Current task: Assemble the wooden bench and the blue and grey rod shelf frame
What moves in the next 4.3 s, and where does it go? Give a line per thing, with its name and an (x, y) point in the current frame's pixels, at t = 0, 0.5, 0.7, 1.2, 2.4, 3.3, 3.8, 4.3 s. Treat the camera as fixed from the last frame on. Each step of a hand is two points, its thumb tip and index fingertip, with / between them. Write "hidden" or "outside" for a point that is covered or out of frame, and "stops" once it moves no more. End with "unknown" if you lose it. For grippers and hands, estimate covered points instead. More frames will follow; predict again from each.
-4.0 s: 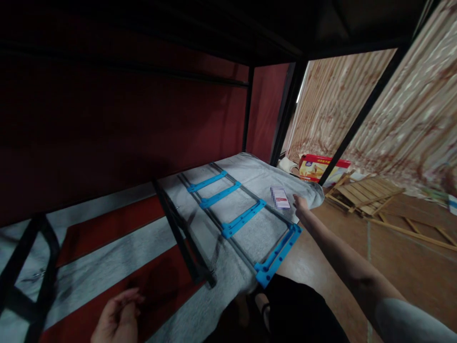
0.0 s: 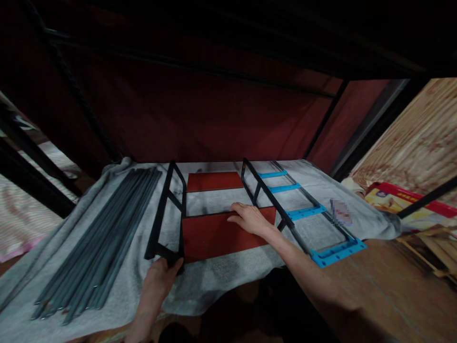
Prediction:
large red-brown wooden board: (227, 234) (223, 235) (224, 233) (224, 237) (224, 244) (233, 243) (237, 241) (240, 238)
right hand: (228, 219)/(229, 215) (225, 221)/(227, 216) (227, 221)/(225, 215) (273, 219)/(263, 213) (262, 235)/(257, 226) (196, 254)/(167, 251) (196, 251)/(170, 251) (197, 245)/(174, 247)

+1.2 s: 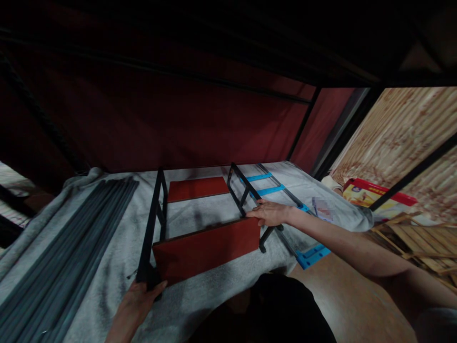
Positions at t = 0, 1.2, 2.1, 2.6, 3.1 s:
large red-brown wooden board: (208, 249) (208, 258) (216, 257) (220, 254) (223, 251)
left hand: (165, 279)/(154, 288) (159, 288)/(157, 290) (156, 291)/(160, 287) (154, 290)/(158, 292) (160, 288)/(157, 286)
right hand: (258, 225)/(248, 219) (246, 244)/(242, 234) (174, 275)/(138, 276) (174, 271)/(142, 276) (175, 264)/(146, 270)

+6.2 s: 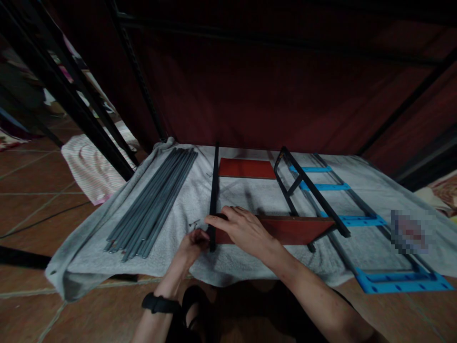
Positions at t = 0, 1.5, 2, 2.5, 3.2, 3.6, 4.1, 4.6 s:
right hand: (227, 225)/(207, 221) (224, 227)/(207, 224) (223, 227)/(207, 224) (223, 225)/(206, 222) (218, 226)/(206, 220) stops

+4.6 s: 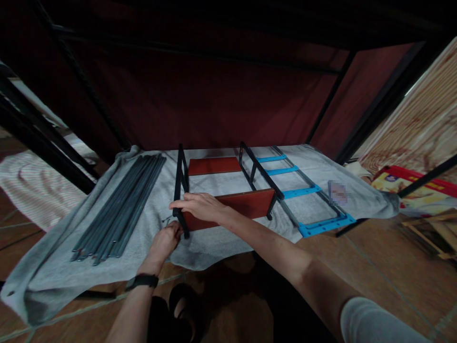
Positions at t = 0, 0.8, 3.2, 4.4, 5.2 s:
black metal bench side frame: (181, 185) (191, 172) (204, 174) stops
left hand: (180, 231)/(182, 232) (201, 214)/(200, 190) (274, 190)/(273, 184) stops
right hand: (182, 211)/(171, 208) (211, 204)/(198, 186) (270, 210)/(267, 209) stops

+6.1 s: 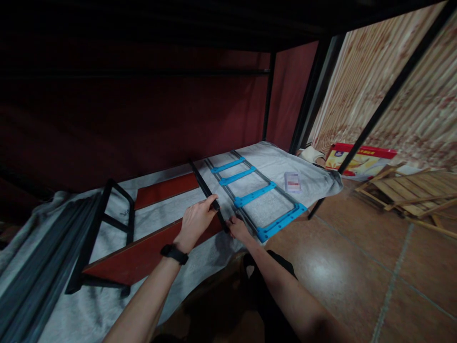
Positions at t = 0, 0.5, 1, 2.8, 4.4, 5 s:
large red-brown wooden board: (151, 252) (150, 251) (151, 252) (158, 252) (167, 249) (164, 251)
left hand: (216, 207)/(218, 198) (217, 208)/(218, 199) (218, 208)/(220, 199) (218, 215)/(218, 196) (151, 261)/(157, 247) (100, 288)/(106, 284)
right hand: (227, 222)/(226, 227) (227, 223)/(226, 227) (228, 224)/(226, 227) (233, 227)/(226, 226) (214, 227)/(220, 205) (222, 228)/(228, 203)

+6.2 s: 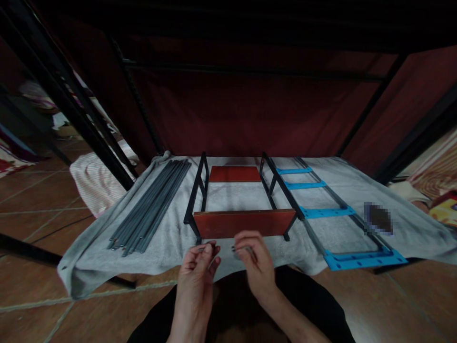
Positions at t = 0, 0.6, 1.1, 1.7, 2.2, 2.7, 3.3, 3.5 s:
small dark screw: (213, 245) (186, 217) (186, 213) (180, 215) (182, 218) stops
small metal hex key: (236, 249) (268, 229) (235, 231) (178, 237) (182, 234) (179, 233) (185, 233) (184, 235)
left hand: (206, 246)/(203, 248) (185, 219)/(188, 217) (181, 219)/(188, 215) (171, 221)/(182, 215) (176, 220)/(183, 218) (179, 219)/(185, 218) stops
right hand: (244, 248)/(238, 249) (269, 226)/(265, 225) (240, 233)/(233, 234) (180, 239)/(171, 243) (183, 238)/(174, 240) (182, 236)/(172, 238) (186, 240)/(176, 237) (188, 240)/(178, 239)

